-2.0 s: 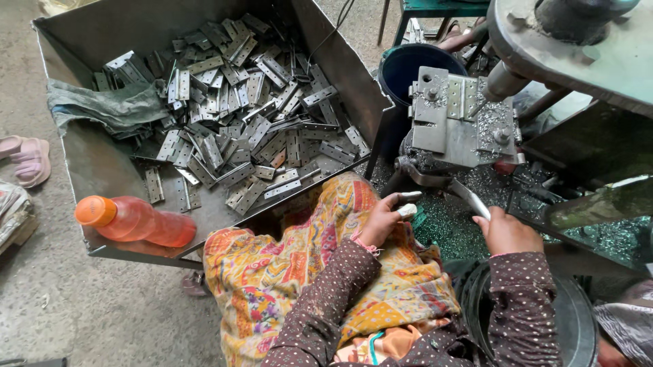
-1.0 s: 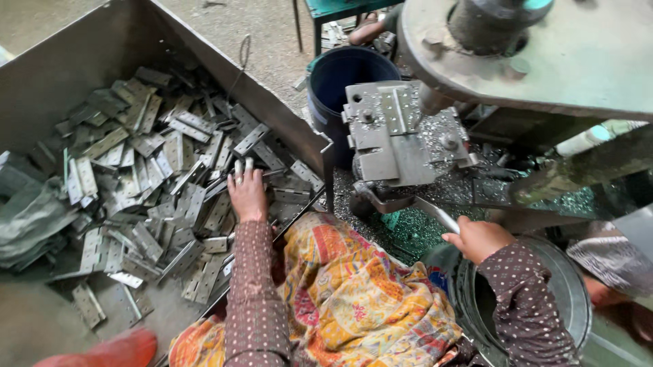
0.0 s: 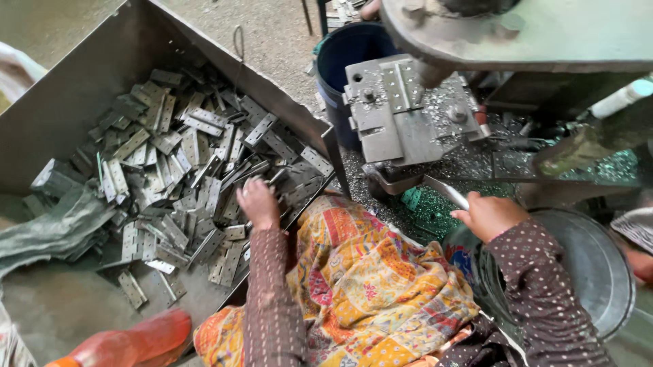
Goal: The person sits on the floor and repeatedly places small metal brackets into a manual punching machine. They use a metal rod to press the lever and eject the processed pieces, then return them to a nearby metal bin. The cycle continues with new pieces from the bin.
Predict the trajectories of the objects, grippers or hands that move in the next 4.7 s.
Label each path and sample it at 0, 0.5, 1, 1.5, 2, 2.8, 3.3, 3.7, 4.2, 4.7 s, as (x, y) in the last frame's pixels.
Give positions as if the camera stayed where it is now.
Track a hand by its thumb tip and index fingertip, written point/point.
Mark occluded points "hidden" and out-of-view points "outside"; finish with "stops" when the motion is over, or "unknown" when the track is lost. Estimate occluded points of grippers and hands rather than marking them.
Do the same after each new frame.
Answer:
metal lever handle: (446, 192) (445, 190) (451, 194) (443, 211) (441, 206) (440, 209) (442, 216) (441, 217) (452, 201) (456, 204)
perforated metal hinge: (402, 86) (402, 86) (402, 86) (402, 86) (402, 86) (398, 61) hidden hidden hidden hidden
perforated metal hinge: (271, 183) (348, 137) (418, 143) (411, 122) (411, 121) (407, 101) (406, 99) (403, 87) hidden hidden
left hand: (275, 185)/(260, 181) (351, 159)/(351, 144) (428, 173)/(417, 154) (420, 146)/(407, 130) (415, 152)/(408, 132) (413, 139)/(407, 133) (411, 132)/(404, 130) (408, 123)/(404, 125) (433, 163)/(419, 157) (435, 162)/(428, 161)
right hand: (455, 212)/(475, 208) (453, 211)/(473, 206) (453, 211)/(471, 206) (445, 227)/(459, 223) (445, 224)/(459, 222) (445, 231)/(457, 225) (442, 234)/(455, 228) (444, 233)/(458, 227) (471, 198)/(484, 187) (472, 199)/(484, 188)

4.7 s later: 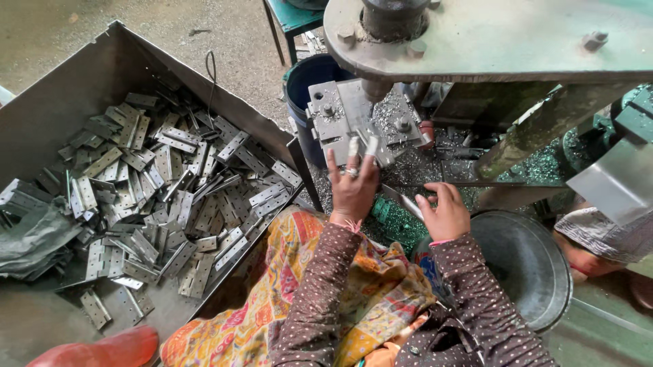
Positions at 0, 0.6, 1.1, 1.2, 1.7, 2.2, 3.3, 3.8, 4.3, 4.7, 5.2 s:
metal lever handle: (405, 203) (394, 201) (399, 208) (399, 208) (394, 199) (395, 198) (396, 200) (398, 219) (400, 219) (400, 209) (398, 206)
perforated metal hinge: (371, 148) (371, 148) (371, 148) (371, 148) (363, 137) (363, 161) (368, 144) (361, 131) (359, 122) (356, 115) (355, 105)
left hand: (380, 163)/(375, 163) (364, 197)/(380, 173) (384, 213)/(396, 196) (388, 215)/(396, 196) (356, 165)/(357, 151) (365, 166)/(359, 163) (380, 160)/(363, 140) (371, 154)/(358, 140) (363, 144)/(357, 127) (358, 137)/(356, 130) (361, 134)/(356, 133)
right hand: (419, 197)/(428, 187) (416, 197)/(424, 188) (415, 199)/(423, 189) (415, 200)/(423, 190) (413, 203)/(419, 194) (412, 204)/(419, 196) (414, 204)/(419, 197) (401, 235)/(414, 228) (401, 232)/(415, 228) (404, 228)/(421, 225) (404, 225)/(421, 222)

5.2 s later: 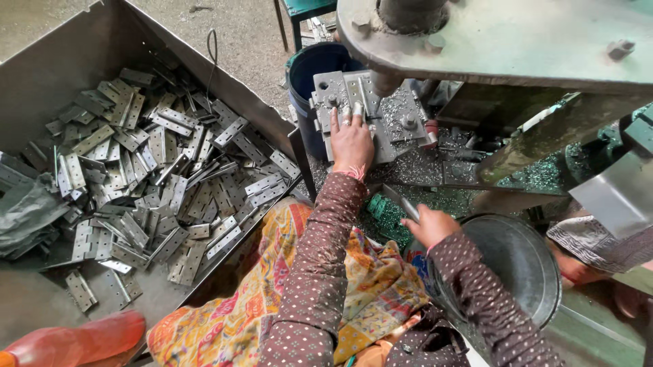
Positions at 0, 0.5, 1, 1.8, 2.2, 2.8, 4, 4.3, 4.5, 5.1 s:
metal lever handle: (403, 204) (418, 214) (409, 202) (409, 202) (409, 202) (409, 202) (409, 202) (395, 197) (412, 184) (408, 180)
left hand: (368, 128)/(362, 126) (341, 203)/(339, 182) outside/(324, 347) outside outside outside (179, 289)/(165, 277) (184, 277)/(169, 261) (181, 276)/(176, 262) (184, 265)/(187, 259)
right hand: (405, 223)/(421, 220) (452, 210)/(426, 213) (411, 262)/(409, 253) (499, 344)/(503, 317) (437, 334)/(423, 312) outside/(490, 365) (448, 296)/(437, 275) (428, 204)/(426, 184) (426, 197)/(426, 180) (421, 197)/(423, 184)

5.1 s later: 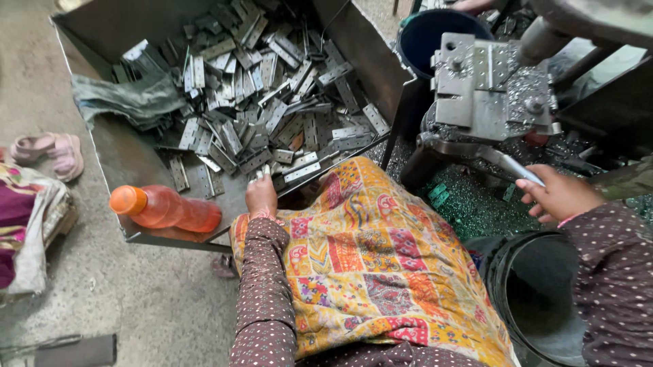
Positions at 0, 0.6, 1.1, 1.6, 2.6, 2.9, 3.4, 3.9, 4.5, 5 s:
metal lever handle: (512, 166) (502, 170) (504, 177) (492, 187) (485, 202) (482, 208) (481, 206) (505, 181) stops
perforated metal hinge: (491, 67) (491, 67) (491, 67) (491, 67) (494, 53) hidden hidden hidden hidden hidden
perforated metal hinge: (268, 171) (350, 135) (481, 123) (485, 103) (491, 90) (490, 84) (493, 70) hidden hidden hidden
perforated metal hinge: hidden hidden hidden hidden hidden hidden hidden (499, 122) (485, 112) (481, 113)
left hand: (266, 183)/(268, 179) (342, 146)/(338, 126) (496, 153)/(470, 126) (487, 122)/(480, 101) (484, 119)/(479, 111) (485, 112)/(478, 106) (491, 101)/(482, 102) (491, 149)/(488, 134) (493, 123)/(497, 109) (486, 141)/(479, 120)
right hand: (522, 186)/(524, 176) (501, 198)/(523, 197) (501, 198)/(518, 203) (491, 212)/(511, 210) (480, 218)/(497, 219) (477, 223)/(491, 225) (477, 222)/(491, 223) (515, 187)/(530, 175) (517, 188)/(531, 179) (516, 190)/(527, 181)

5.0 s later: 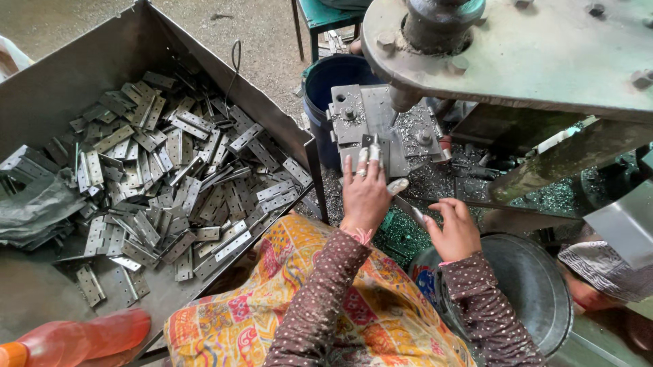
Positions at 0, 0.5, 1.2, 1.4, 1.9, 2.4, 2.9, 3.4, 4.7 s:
metal lever handle: (410, 210) (410, 211) (416, 216) (410, 233) (411, 233) (412, 236) (407, 214) (404, 213) (409, 216)
perforated metal hinge: (375, 152) (384, 145) (382, 128) (380, 129) (380, 120) (378, 111) (372, 108) stops
left hand: (387, 178)/(376, 159) (393, 169)/(380, 153) (387, 155)/(379, 147) (385, 151)/(379, 142) (382, 149)/(378, 148) (384, 144)/(380, 145) (284, 180)/(274, 165) (266, 194)/(265, 179) (388, 181)/(384, 158)
right hand: (426, 218)/(434, 206) (424, 219)/(431, 211) (415, 241)/(434, 236) (410, 247)/(424, 243) (409, 248)/(424, 246) (411, 250)/(424, 248) (422, 223)/(430, 210) (416, 223)/(422, 215) (419, 225)/(424, 217)

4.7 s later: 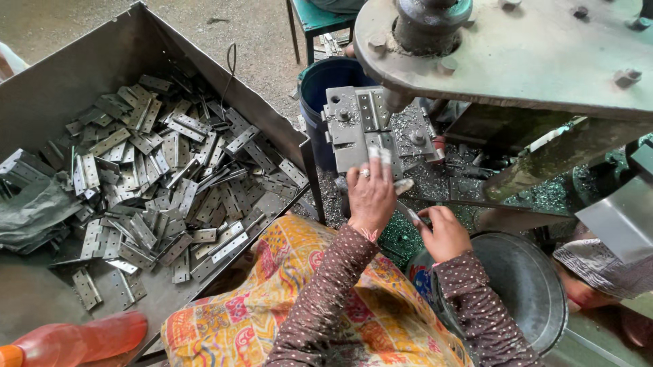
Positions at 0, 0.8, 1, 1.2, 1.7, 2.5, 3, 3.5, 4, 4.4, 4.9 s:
metal lever handle: (409, 214) (405, 235) (406, 224) (406, 236) (411, 225) (407, 230) (408, 216) (406, 214) (408, 211) (406, 215) (407, 229)
perforated metal hinge: (382, 152) (380, 144) (379, 142) (376, 134) (375, 122) (373, 113) hidden hidden hidden hidden hidden
perforated metal hinge: hidden hidden hidden hidden hidden hidden (390, 176) (370, 149) (361, 146) (378, 145) (380, 138)
left hand: (388, 180)/(384, 157) (377, 169)/(372, 152) (378, 164)/(373, 150) (376, 158)/(372, 151) (378, 144)/(371, 142) (376, 142)/(371, 148) (386, 189)/(383, 176) (367, 158)/(356, 157) (362, 158)/(337, 137) (378, 168)/(373, 156) (381, 163)/(373, 148)
right hand: (419, 223)/(424, 215) (405, 248)/(417, 242) (411, 246)/(428, 239) (405, 249)/(418, 246) (409, 242)/(426, 239) (407, 248)/(419, 243) (420, 217)/(428, 206) (420, 217)/(429, 208) (421, 216)/(428, 209) (420, 219)/(426, 210) (403, 248)/(416, 238)

